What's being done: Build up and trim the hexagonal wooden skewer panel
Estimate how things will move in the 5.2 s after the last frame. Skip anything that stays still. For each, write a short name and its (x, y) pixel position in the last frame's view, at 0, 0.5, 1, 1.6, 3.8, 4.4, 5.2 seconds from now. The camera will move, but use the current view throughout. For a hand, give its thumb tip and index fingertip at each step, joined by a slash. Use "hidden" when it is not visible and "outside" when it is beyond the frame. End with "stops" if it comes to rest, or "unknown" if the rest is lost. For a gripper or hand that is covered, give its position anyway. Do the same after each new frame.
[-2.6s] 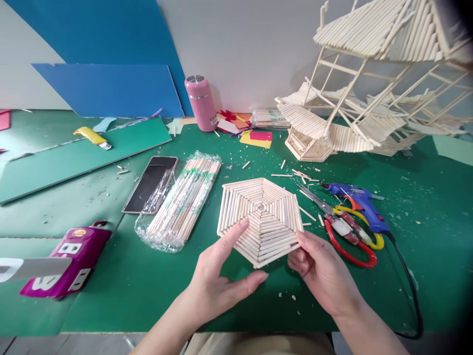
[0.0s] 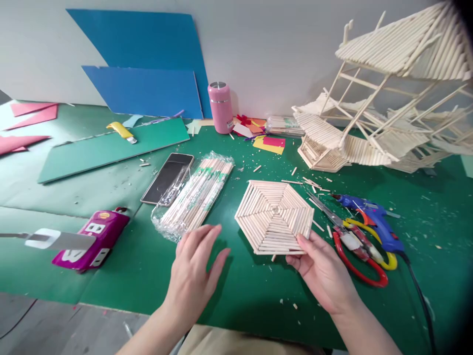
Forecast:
hexagonal wooden skewer panel: (274, 216) (261, 206) (238, 204) (232, 206) (270, 210) (277, 232) (277, 232)
thin wooden skewer offcut: (274, 258) (274, 258) (292, 219) (313, 199) stops
left hand: (226, 250)/(229, 238) (251, 228)/(253, 244) (232, 228)/(231, 244) (225, 231)/(223, 240) (275, 215)/(287, 212) (253, 211)/(258, 208) (260, 220)/(264, 214)
right hand: (297, 235)/(289, 227) (306, 226)/(292, 214) (286, 237)/(276, 238) (258, 284)/(247, 256) (275, 258)/(257, 225) (330, 177)/(327, 177) (326, 181)/(326, 175)

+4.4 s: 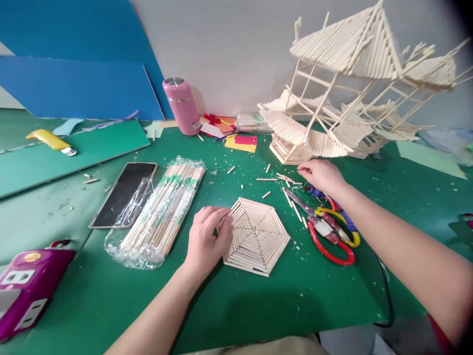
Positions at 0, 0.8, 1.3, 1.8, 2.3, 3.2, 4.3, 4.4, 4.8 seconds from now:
red and yellow handled scissors: (324, 227) (324, 227) (324, 227) (324, 227) (324, 227) (324, 227) (327, 249) (322, 251) (285, 258)
short wooden skewer stub: hidden hidden hidden hidden hidden (267, 268) (258, 227) (255, 217) (238, 218)
left hand: (229, 219)/(233, 215) (238, 227)/(242, 219) (236, 226)/(241, 220) (236, 224)/(241, 221) (235, 225)/(239, 222) (270, 274)/(268, 281) (260, 227)/(257, 233) (256, 218)/(253, 224) (241, 217)/(241, 219)
right hand: (300, 172)/(298, 172) (298, 176)/(297, 170) (309, 168)/(300, 168) (286, 182)/(287, 175) (277, 184)/(278, 177) (285, 256)/(277, 248) (319, 259)/(315, 232) (310, 263)/(309, 233) (279, 282)/(291, 236)

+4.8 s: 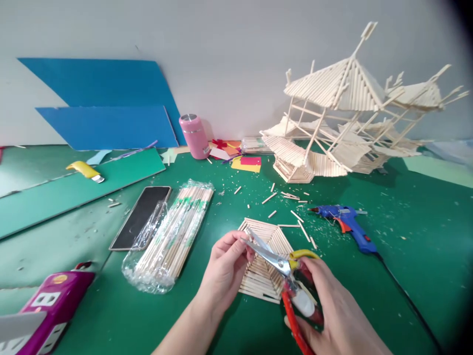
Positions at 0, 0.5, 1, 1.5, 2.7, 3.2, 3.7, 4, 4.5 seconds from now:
right hand: (291, 309)/(300, 258) (286, 303)/(292, 257) (291, 298)/(296, 253) (288, 294)/(293, 254) (290, 289)/(291, 254) (289, 289)/(290, 251) (287, 285)/(289, 259) (288, 284)/(288, 258) (290, 285)/(290, 267)

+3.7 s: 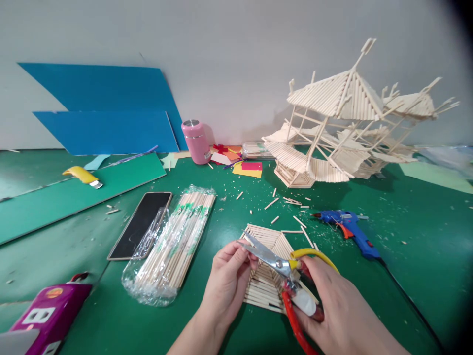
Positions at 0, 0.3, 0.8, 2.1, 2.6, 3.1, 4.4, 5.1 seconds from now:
red and yellow handled scissors: (297, 283) (298, 282) (299, 284) (299, 286) (303, 284) (302, 284) (310, 282) (308, 283)
right hand: (295, 294)/(296, 267) (296, 293)/(295, 266) (297, 294)/(297, 276) (295, 299)/(295, 281) (298, 299)/(298, 275) (294, 299)/(297, 269) (301, 293)/(299, 263) (303, 302)/(302, 267)

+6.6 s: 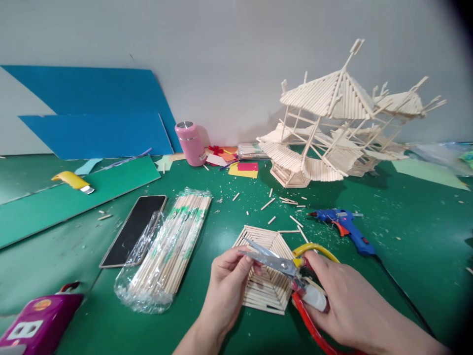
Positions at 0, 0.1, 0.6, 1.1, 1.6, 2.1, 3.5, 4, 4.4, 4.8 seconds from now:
red and yellow handled scissors: (305, 284) (305, 284) (306, 285) (304, 286) (304, 286) (302, 287) (298, 293) (298, 291) (321, 255) (325, 260)
short wooden skewer stub: (248, 254) (248, 255) (249, 253) (251, 251) (252, 251) (254, 253) (257, 258) (264, 260) (262, 258) (281, 288)
left hand: (257, 255)/(260, 261) (256, 255)/(260, 262) (255, 255)/(260, 261) (255, 255)/(259, 259) (257, 255)/(260, 257) (260, 257)/(264, 260) (265, 263)/(270, 264) (269, 263)/(271, 271) (266, 260)/(264, 266) (289, 288)/(284, 295)
right hand: (300, 293)/(302, 277) (300, 293)/(302, 278) (297, 295)/(304, 282) (298, 296)/(301, 283) (299, 295)/(299, 285) (293, 299)/(298, 286) (286, 303)/(293, 286) (287, 294)/(290, 284) (318, 262)/(324, 246) (305, 279)/(287, 263)

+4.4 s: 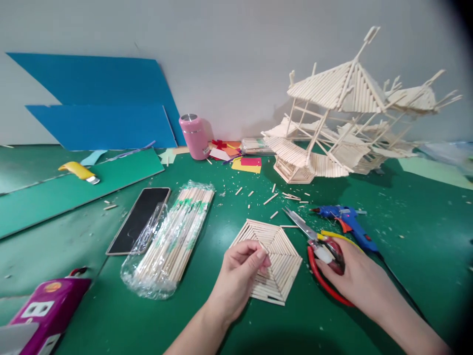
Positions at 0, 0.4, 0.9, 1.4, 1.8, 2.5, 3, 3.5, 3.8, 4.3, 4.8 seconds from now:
blue hot glue gun: (347, 218) (347, 218) (347, 218) (347, 218) (347, 218) (347, 218) (378, 213) (340, 237) (321, 232) (361, 217) (358, 222)
short wooden skewer stub: (265, 250) (284, 279) (277, 284) (277, 275) (284, 274) (266, 243) (260, 241) (260, 244) (260, 244) (259, 245) (271, 261)
left hand: (269, 252)/(267, 258) (292, 279)/(286, 286) (280, 284)/(274, 294) (281, 272)/(277, 282) (285, 275)/(286, 287) (267, 245)/(264, 251) (260, 243)/(258, 250) (261, 245)/(259, 252) (262, 246)/(259, 253) (261, 245)/(258, 257) (271, 259)/(271, 267)
right hand: (320, 257)/(326, 242) (307, 272)/(290, 255) (289, 287)/(278, 290) (296, 279)/(290, 276) (291, 274)/(287, 281) (357, 234)/(362, 224) (372, 234)/(371, 231) (345, 263)/(335, 259) (324, 255)/(317, 254) (365, 226)/(365, 227) (276, 257)/(266, 254)

